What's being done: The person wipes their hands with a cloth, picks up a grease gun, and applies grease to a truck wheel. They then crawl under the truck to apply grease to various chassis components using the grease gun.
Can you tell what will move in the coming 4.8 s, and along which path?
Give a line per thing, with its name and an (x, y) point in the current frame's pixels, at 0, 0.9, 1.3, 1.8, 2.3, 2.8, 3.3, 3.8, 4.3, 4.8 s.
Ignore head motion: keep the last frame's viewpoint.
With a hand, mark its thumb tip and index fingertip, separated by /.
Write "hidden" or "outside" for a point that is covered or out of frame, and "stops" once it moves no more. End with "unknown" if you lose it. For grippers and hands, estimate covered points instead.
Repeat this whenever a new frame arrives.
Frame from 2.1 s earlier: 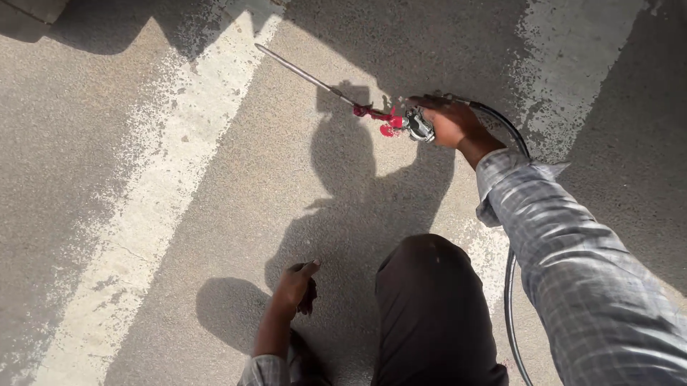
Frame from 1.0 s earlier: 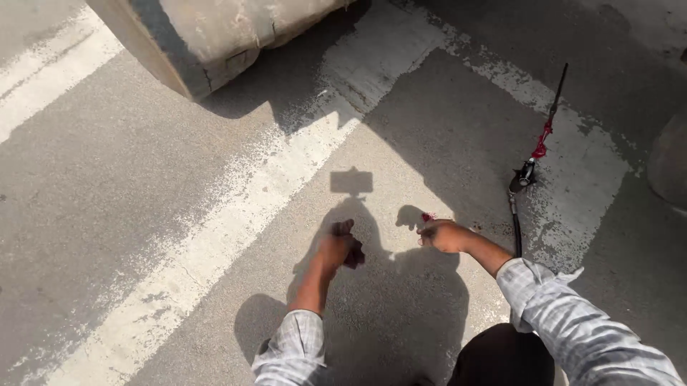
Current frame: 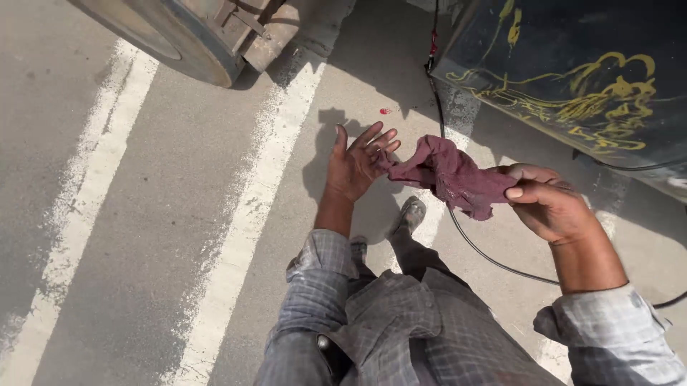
maroon cloth rag: (451, 175) outside outside outside outside outside outside outside outside outside
left hand: (341, 127)/(385, 129) outside outside outside outside outside outside outside outside outside
right hand: (512, 192)/(501, 182) outside outside outside outside outside outside outside outside outside

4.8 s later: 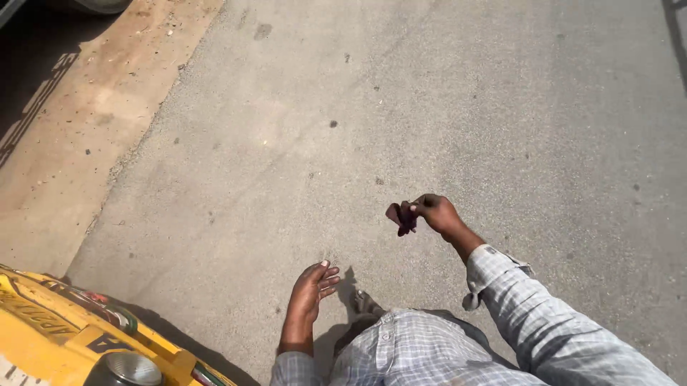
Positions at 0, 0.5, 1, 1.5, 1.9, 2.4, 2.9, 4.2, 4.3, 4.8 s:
maroon cloth rag: (403, 217) (278, 93) (96, 31) (0, 16) outside outside outside outside outside outside
left hand: (325, 263)/(329, 263) (262, 90)/(253, 74) (79, 46)/(83, 50) outside outside outside outside outside outside outside
right hand: (413, 206)/(416, 205) (267, 68)/(267, 74) (87, 18)/(90, 25) outside/(4, 9) outside outside outside outside outside outside

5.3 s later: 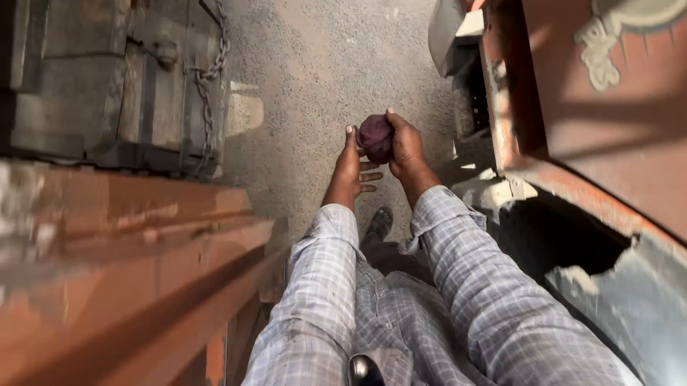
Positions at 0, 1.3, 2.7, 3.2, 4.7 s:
maroon cloth rag: (375, 137) outside outside outside outside
left hand: (352, 125)/(369, 145) outside outside outside outside
right hand: (393, 109)/(381, 116) outside outside outside outside

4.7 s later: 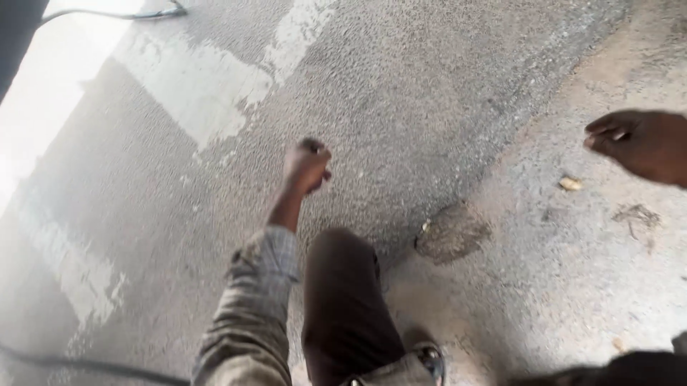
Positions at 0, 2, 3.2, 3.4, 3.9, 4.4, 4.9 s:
grease gun with hose: (172, 9) (172, 9) (172, 9) (172, 9) (347, 67) (390, 52) (408, 36)
maroon cloth rag: (320, 166) (362, 102) (491, 133) (516, 128) (607, 53) outside outside
left hand: (327, 149)/(326, 146) (351, 80)/(363, 99) (466, 139)/(479, 144) (399, 132)/(396, 135) (349, 106)/(339, 96) (385, 106)/(381, 108) (389, 77)/(375, 85)
right hand: (589, 140)/(599, 132) (409, 107)/(460, 74) (488, 165)/(470, 127) (512, 135)/(505, 134) unknown

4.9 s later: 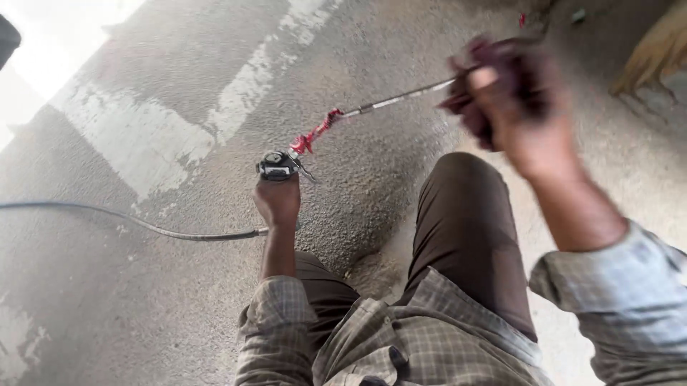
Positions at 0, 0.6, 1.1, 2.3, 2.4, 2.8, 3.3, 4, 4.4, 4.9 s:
grease gun with hose: (286, 161) (266, 204) (281, 183) (247, 199) (252, 199) (296, 192) (319, 205) (320, 189) (334, 195) (335, 200)
maroon cloth rag: (494, 91) (356, 143) (374, 137) (358, 179) stops
left hand: (293, 167)/(283, 171) (278, 210)/(268, 213) (290, 190)/(281, 197) (256, 200)/(251, 210) (262, 200)/(257, 208) (307, 197)/(299, 198) (331, 206)/(321, 203) (306, 183)/(311, 178) (334, 195)/(323, 189) (300, 318)/(295, 317)
right hand: (482, 74)/(489, 54) (352, 160)/(359, 136) (375, 153)/(385, 135) (364, 143)/(366, 120) (358, 139)/(363, 130) (383, 105)/(381, 120) (400, 153)/(406, 138) (389, 191)/(388, 183) (399, 198)/(406, 206) (406, 191)/(411, 186)

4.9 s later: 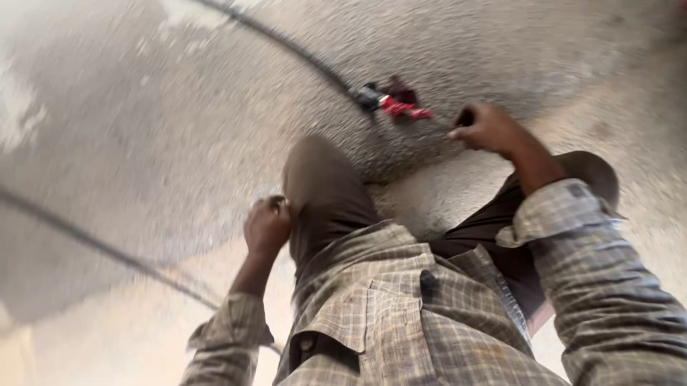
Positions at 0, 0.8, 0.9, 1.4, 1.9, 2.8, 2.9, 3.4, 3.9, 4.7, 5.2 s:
grease gun with hose: (378, 101) (381, 105) (379, 103) (390, 95) (392, 97) (393, 95) (395, 95) (395, 89) stops
short metal nozzle tube: hidden hidden hidden hidden hidden (321, 279) (318, 293) (229, 208) (397, 137) (411, 148) (401, 130)
left hand: (288, 202)/(283, 200) (320, 273)/(320, 281) (318, 264)/(318, 272) (325, 264)/(317, 255) (336, 248)/(326, 242) (321, 294)/(321, 291) (311, 317)/(313, 317) (216, 239)/(228, 247) (376, 139)/(372, 145) (400, 145)/(395, 146) (378, 131)/(386, 138)
right hand: (450, 130)/(456, 129) (451, 123)/(458, 133) (450, 123)/(459, 126) (470, 96)/(475, 106) (474, 102)/(475, 109) (469, 113)/(474, 114) (468, 115)/(479, 109) (473, 101)/(475, 102) (468, 109)/(474, 115) (481, 114)/(485, 117) (411, 161)/(420, 149)

